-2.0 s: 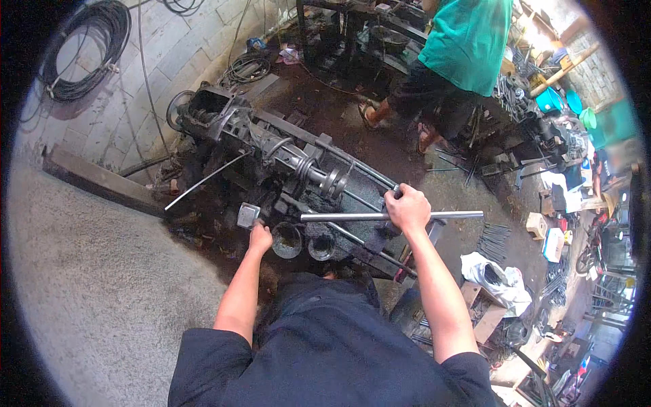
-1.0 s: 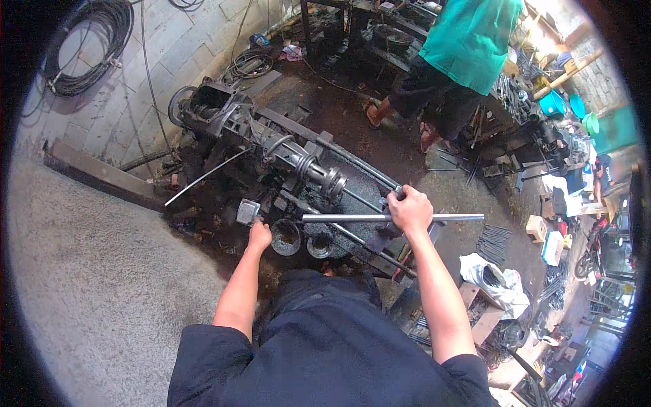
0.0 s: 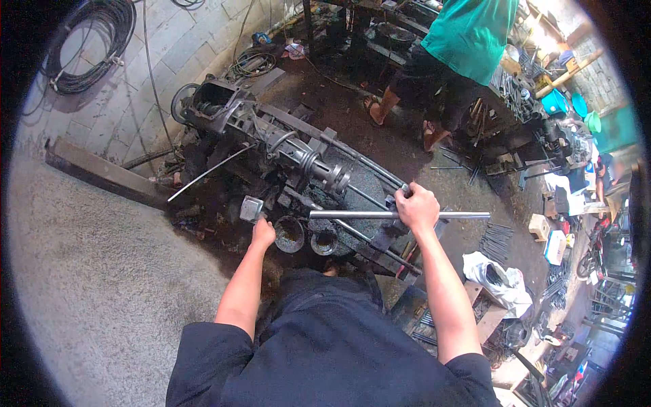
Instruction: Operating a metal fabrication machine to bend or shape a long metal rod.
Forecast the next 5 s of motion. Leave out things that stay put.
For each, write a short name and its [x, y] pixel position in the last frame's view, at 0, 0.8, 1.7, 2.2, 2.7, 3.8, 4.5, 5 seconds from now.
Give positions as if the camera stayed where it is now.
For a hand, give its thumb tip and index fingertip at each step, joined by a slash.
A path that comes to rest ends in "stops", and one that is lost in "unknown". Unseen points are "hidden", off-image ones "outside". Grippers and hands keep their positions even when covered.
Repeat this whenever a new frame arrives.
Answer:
right hand: [402, 191]/[409, 194] [403, 191]/[412, 196] [407, 194]/[415, 197] [412, 188]/[416, 189] stops

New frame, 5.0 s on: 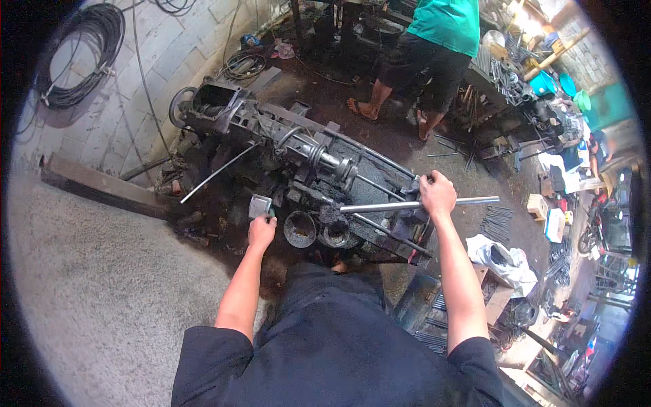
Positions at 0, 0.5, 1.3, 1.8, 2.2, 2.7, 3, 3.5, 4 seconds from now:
long steel T-handle bar: [420, 205] [425, 209] [426, 208] [437, 210] [451, 224] [454, 223] [448, 232] [441, 218] [455, 229]
short steel rod: [384, 189] [384, 189] [384, 189] [384, 189] [384, 189] [384, 189] [384, 189] [384, 189] [412, 206]
left hand: [275, 218]/[270, 218] [276, 233]/[269, 234] [352, 204]/[345, 193] [385, 220]/[369, 215] [412, 246]/[396, 248] [413, 244]/[394, 247] [403, 253]/[382, 251] [439, 274]/[428, 280] [405, 210]/[410, 210]
right hand: [424, 177]/[429, 179] [432, 179]/[435, 180] [450, 184]/[463, 182] [472, 199]/[476, 202] [479, 208]/[480, 209] [482, 206]/[484, 209] [497, 204]/[501, 208] [442, 133]/[441, 136] [387, 236]/[398, 231]

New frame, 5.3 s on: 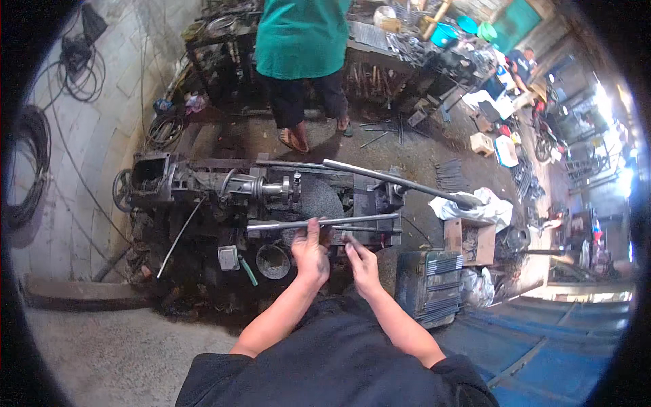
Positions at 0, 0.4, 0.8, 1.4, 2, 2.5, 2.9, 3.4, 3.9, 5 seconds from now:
long steel T-handle bar: [405, 183] [405, 183] [405, 183] [405, 183] [405, 183] [405, 183] [405, 183] [390, 182] [393, 183] [409, 194]
short steel rod: [354, 229] [421, 223] [417, 228] [400, 213] [403, 213] [399, 205] [378, 203] [351, 201] [350, 198] [356, 199]
left hand: [312, 221]/[314, 222] [378, 237]/[382, 247] [359, 201]/[354, 199] [355, 212]/[353, 207] [367, 207]/[362, 204] [373, 202]/[368, 197] [358, 199]/[359, 201] [317, 201]/[318, 200] [322, 196]/[322, 193] [335, 198]/[335, 196]
right hand: [350, 245]/[347, 237] [408, 226]/[406, 221] [416, 232]/[414, 227] [413, 214]/[407, 213] [413, 215]/[412, 216] [411, 204]/[407, 205] [396, 201]/[392, 198] [426, 194]/[424, 179] [407, 188]/[405, 183] [410, 194]/[407, 181]

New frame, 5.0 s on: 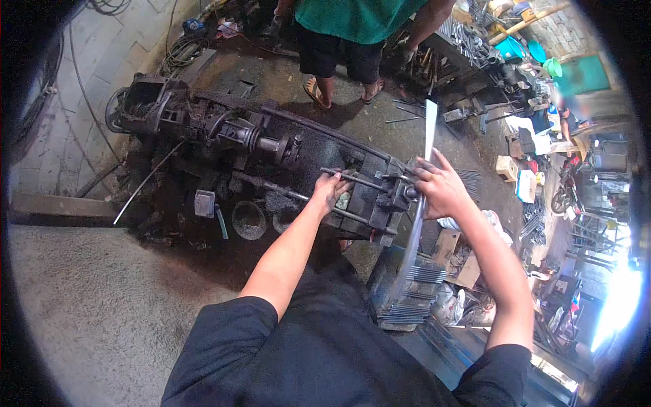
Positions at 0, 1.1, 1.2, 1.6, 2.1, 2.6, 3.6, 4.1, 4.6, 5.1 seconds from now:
long steel T-handle bar: [421, 203] [419, 192] [413, 191] [400, 196] [394, 190] [393, 194] [399, 209] stops
thin steel gear lever: [145, 180] [145, 180] [145, 180] [145, 180] [145, 180] [145, 180] [145, 180] [145, 180] [145, 172] [145, 139]
left hand: [339, 173]/[340, 171] [433, 256]/[431, 228] [433, 255]/[439, 227] [386, 273]/[381, 266] [323, 235]/[320, 235] [339, 235]/[332, 237] [335, 240]/[323, 234] [168, 192]/[161, 186] [140, 185]/[128, 174] [114, 104]/[114, 98]
right hand: [422, 205]/[424, 190] [432, 152]/[428, 143] [422, 137]/[421, 130] [414, 139]/[411, 136] [432, 163]/[432, 160] [443, 158]/[441, 154] [342, 241]/[343, 225] [174, 174]/[171, 181] [156, 154]/[154, 153] [151, 134]/[157, 129]

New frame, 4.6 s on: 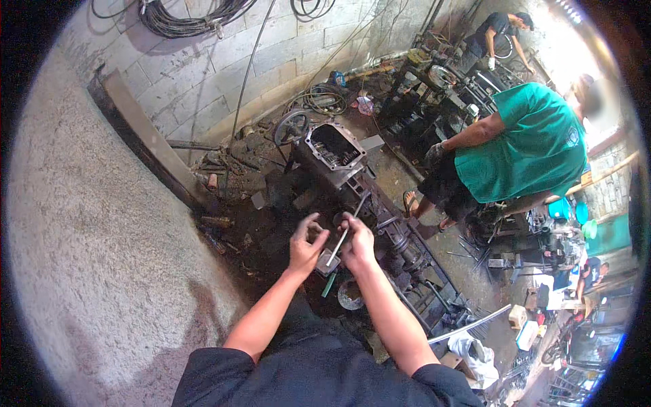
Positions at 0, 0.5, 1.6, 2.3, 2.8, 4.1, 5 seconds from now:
thin steel gear lever: [346, 230] [337, 191] [360, 161] [364, 153] [357, 243] [356, 250] [354, 240]
left hand: [327, 232]/[318, 215] [300, 126]/[301, 119] [309, 136]/[316, 120] unknown
right hand: [351, 218]/[344, 213] [339, 192]/[340, 188] [355, 178]/[358, 175] [369, 171]/[370, 174] [355, 255]/[352, 253] [360, 241]/[351, 243] [389, 328]/[389, 326]

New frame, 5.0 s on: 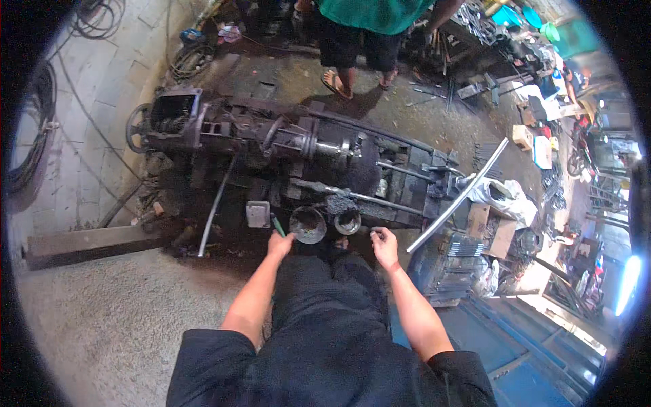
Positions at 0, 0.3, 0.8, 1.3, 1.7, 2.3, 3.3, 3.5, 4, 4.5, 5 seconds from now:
small thin brush: hidden hidden hidden hidden hidden [409, 231] [390, 199] [391, 196] [389, 191] stops
left hand: [295, 234]/[282, 231] [333, 235]/[324, 233] [415, 229]/[414, 217] [399, 232]/[399, 223] [387, 226]/[391, 217] [374, 158]/[375, 158] [375, 164]/[377, 157] stops
right hand: [373, 233]/[374, 230] [409, 237]/[414, 232] [412, 239]/[413, 231] [411, 239]/[413, 225] [406, 235]/[410, 223] [408, 235]/[412, 233] [399, 216]/[393, 216] [395, 207]/[389, 208] [389, 205]/[384, 208] [392, 200]/[387, 201] [391, 206]/[389, 206]

